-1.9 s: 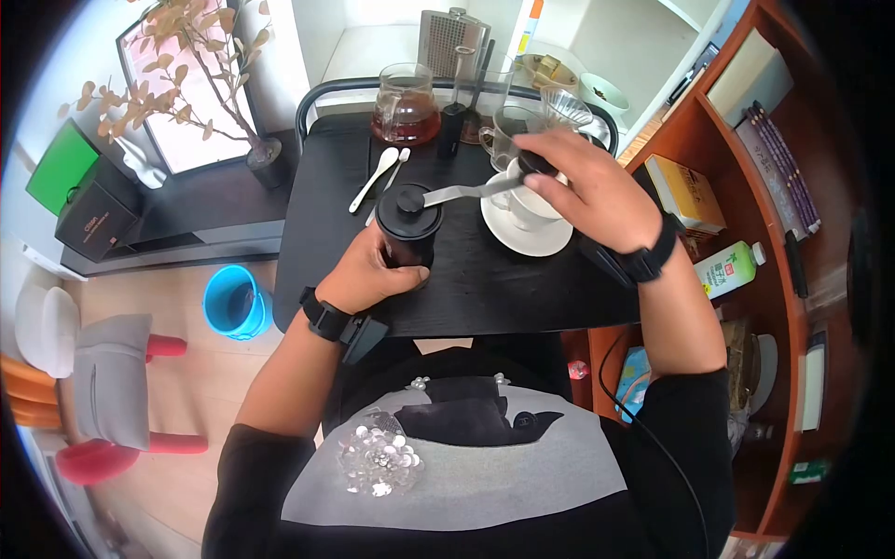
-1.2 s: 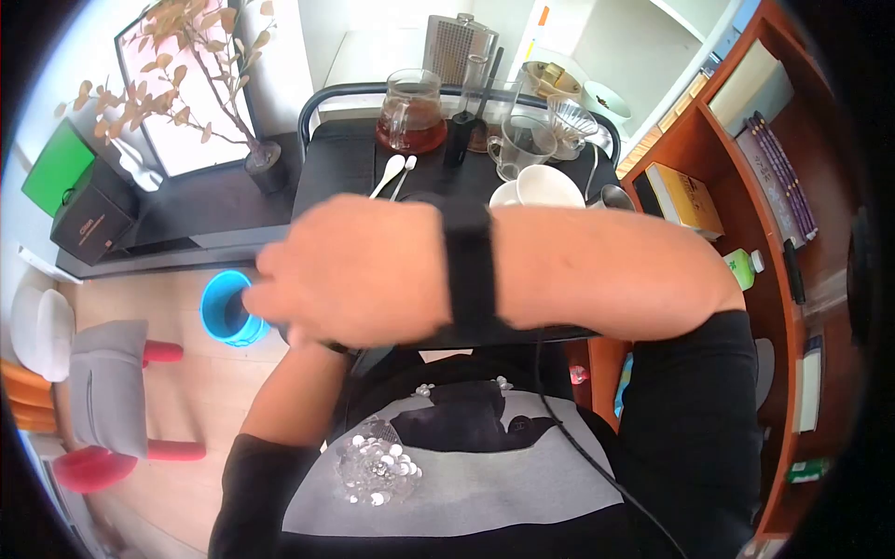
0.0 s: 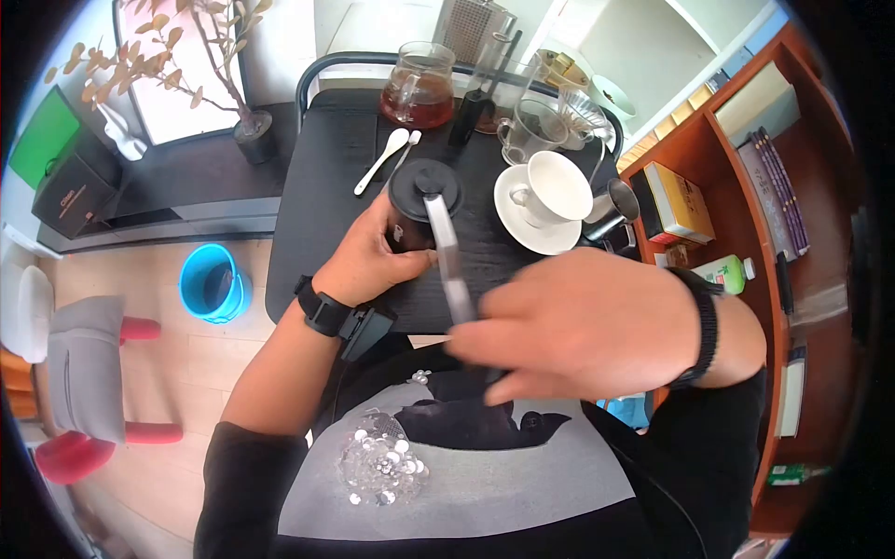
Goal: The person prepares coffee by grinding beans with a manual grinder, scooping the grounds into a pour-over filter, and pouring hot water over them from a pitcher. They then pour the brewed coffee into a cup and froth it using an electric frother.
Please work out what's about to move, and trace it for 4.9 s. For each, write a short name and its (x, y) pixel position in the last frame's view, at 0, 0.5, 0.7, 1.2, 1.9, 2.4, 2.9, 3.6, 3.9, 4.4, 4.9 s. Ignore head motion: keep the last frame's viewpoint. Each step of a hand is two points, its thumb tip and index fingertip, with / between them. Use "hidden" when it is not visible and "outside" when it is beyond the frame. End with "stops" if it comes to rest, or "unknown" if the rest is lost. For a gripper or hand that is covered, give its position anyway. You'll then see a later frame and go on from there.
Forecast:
black manual coffee grinder: (421, 205) (434, 208) (432, 209) (445, 205) (458, 206) (421, 201) (420, 200) (418, 198) (433, 200) (432, 207) (424, 206)
left hand: (435, 260)/(429, 200) (429, 260)/(430, 210) (433, 259)/(428, 206) (425, 255)/(416, 204) (431, 257)/(429, 210) (428, 254)/(422, 196) (417, 253)/(416, 204) (433, 251)/(423, 190) (432, 250)/(426, 189) (441, 256)/(433, 195) (421, 251)/(415, 201)
right hand: (513, 385)/(493, 343) (310, 139)/(302, 119) (420, 99)/(414, 75) (558, 351)/(531, 308) (362, 106)/(370, 89) (576, 293)/(558, 251) (273, 212)/(270, 184) (575, 273)/(561, 230) (405, 365)/(384, 333) (344, 100)/(362, 78) (481, 149)/(480, 108)

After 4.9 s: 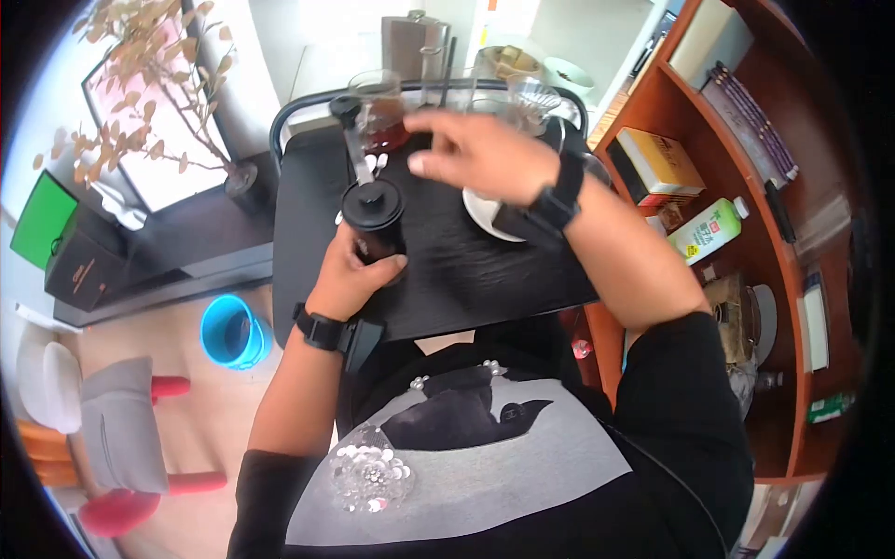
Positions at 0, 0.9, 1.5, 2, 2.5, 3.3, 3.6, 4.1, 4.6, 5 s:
black manual coffee grinder: (375, 222) (375, 225) (371, 222) (293, 135) (306, 127) stops
white cup and saucer: (489, 215) (489, 215) (489, 215) (489, 215) (489, 215) (518, 189) (527, 201) (537, 212) stops
left hand: (397, 263)/(384, 220) (401, 263)/(393, 219) (397, 259)/(384, 215) (320, 152)/(299, 127) (325, 136)/(302, 119) (298, 157)/(262, 140) (337, 160)/(321, 129) (461, 155)/(448, 122) (438, 171)/(443, 165) (440, 182)/(447, 177)
right hand: (420, 160)/(416, 123) (538, 114)/(556, 128) (547, 139)/(553, 137) (566, 247)/(568, 239) (575, 227)/(580, 204) (543, 248)/(537, 231) (562, 248)/(556, 236) (585, 254)/(578, 238) (616, 129)/(604, 131) (556, 125)/(546, 126)

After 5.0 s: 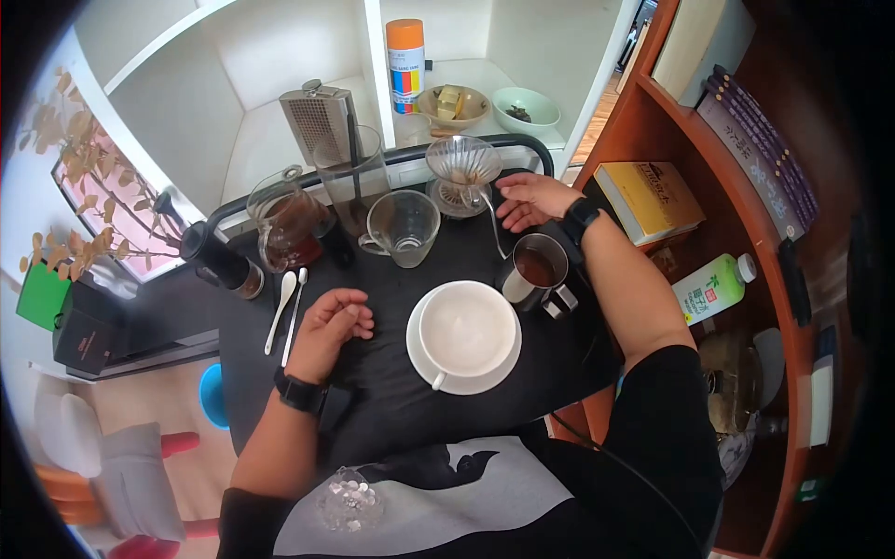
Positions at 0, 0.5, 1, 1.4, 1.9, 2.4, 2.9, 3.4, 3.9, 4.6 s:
clear ribbed pour-over dripper: (461, 173) (463, 173) (486, 163) (490, 148) (489, 121) (519, 110) (537, 138) (368, 288) (312, 334) (342, 284)
used brown paper coffee filter: (463, 179) (463, 179) (491, 167) (493, 149) hidden hidden hidden (385, 282) (324, 331) (348, 287)
left hand: (353, 307)/(363, 297) (350, 307)/(360, 298) (350, 307)/(360, 297) (355, 309)/(365, 299) (356, 309)/(362, 291) (372, 252)/(369, 232) (396, 229)/(400, 220) (239, 310)/(289, 283) (253, 323)/(286, 321) (293, 280)/(320, 278)
right hand: (505, 190)/(498, 187) (479, 189)/(477, 195) (501, 180)/(497, 182) (507, 165)/(503, 167) (507, 139)/(505, 145) (535, 133)/(534, 136) (555, 161)/(551, 168) (415, 302)/(408, 305) (351, 346)/(354, 330) (362, 336)/(383, 301)

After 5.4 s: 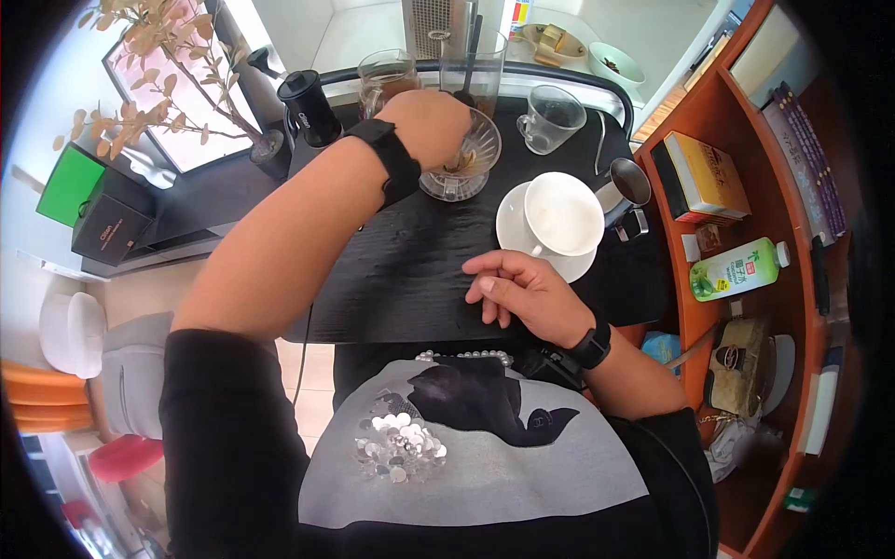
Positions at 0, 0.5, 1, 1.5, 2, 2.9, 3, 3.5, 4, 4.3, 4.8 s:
used brown paper coffee filter: (460, 161) (456, 158) (465, 156) (462, 131) (470, 128) (478, 132) (478, 132) (487, 142) (498, 112) (365, 72) (292, 357)
left hand: (445, 135)/(443, 134) (445, 133)/(440, 131) (453, 143)/(439, 136) (433, 117)/(428, 117) (438, 117)/(433, 117) (424, 111)/(423, 112) (424, 112)/(422, 112) (461, 128)/(458, 118) (434, 106)/(431, 105) (250, 113)/(264, 120) (176, 258)/(176, 258)
right hand: (485, 281)/(465, 271) (500, 276)/(481, 267) (503, 285)/(483, 275) (516, 285)/(498, 279) (502, 138)/(504, 141) (497, 130)/(497, 131) (496, 129)/(496, 131) (478, 127)/(480, 124) (518, 124)/(515, 120) (602, 153)/(595, 147) (625, 185)/(614, 177)

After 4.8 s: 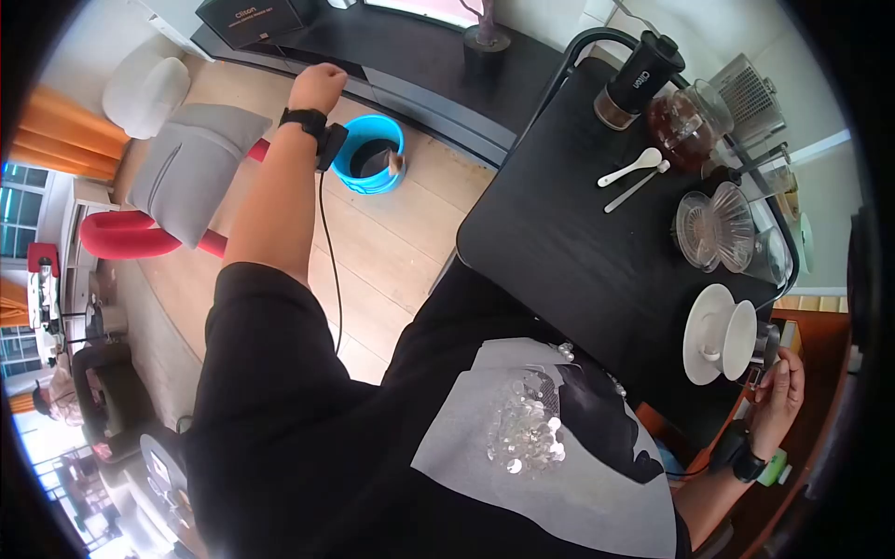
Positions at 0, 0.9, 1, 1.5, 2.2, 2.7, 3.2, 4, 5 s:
left hand: (345, 73)/(341, 73) (354, 350)/(355, 352) (358, 390)/(357, 391) (341, 392)/(337, 389) (349, 433)/(344, 430) (353, 444)/(350, 437) (354, 458)/(355, 451) (332, 277)/(331, 285) (351, 234)/(353, 238)
right hand: (783, 363)/(779, 349) (727, 444)/(729, 420) (695, 470)/(698, 446) (680, 518)/(682, 500) (544, 493)/(533, 478) (430, 294)/(425, 281) (443, 207)/(441, 190) (483, 170)/(480, 163) (469, 157)/(473, 156)

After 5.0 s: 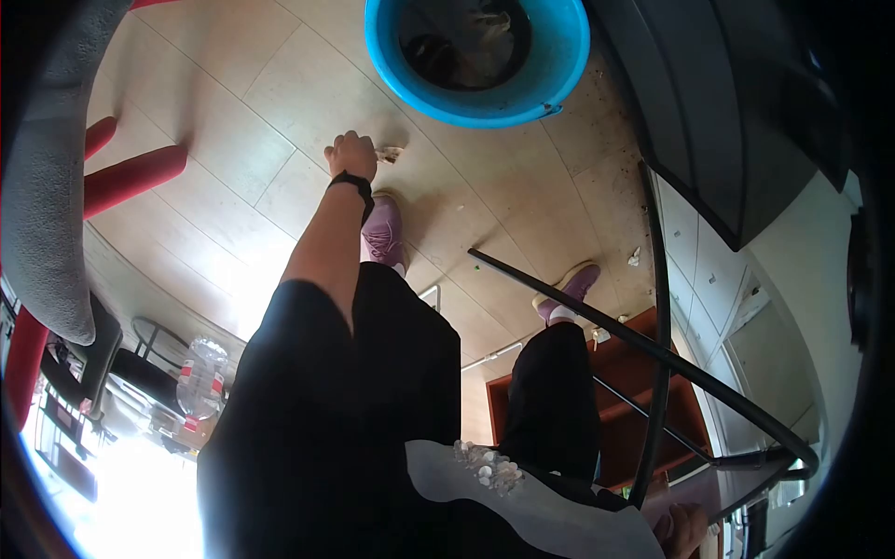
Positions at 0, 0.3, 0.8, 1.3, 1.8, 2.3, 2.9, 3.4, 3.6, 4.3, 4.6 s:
used brown paper coffee filter: (389, 152) (449, 152) hidden hidden hidden hidden hidden hidden hidden hidden hidden
left hand: (367, 147)/(367, 150) (411, 157)/(413, 150) (411, 420)/(425, 417) (416, 469)/(413, 460) (381, 407)/(368, 390) outside/(543, 556) (430, 473)/(406, 458) (420, 437)/(404, 416) (459, 429)/(443, 406) (559, 393)/(549, 368) (528, 433)/(523, 408)
right hand: (673, 509)/(678, 501) (667, 511)/(682, 502) (664, 528)/(676, 519) outside (563, 435)/(554, 436) (515, 395)/(507, 390) (531, 409)/(524, 404) (572, 409)/(563, 404) (606, 403)/(596, 398) (604, 428)/(593, 424) unknown

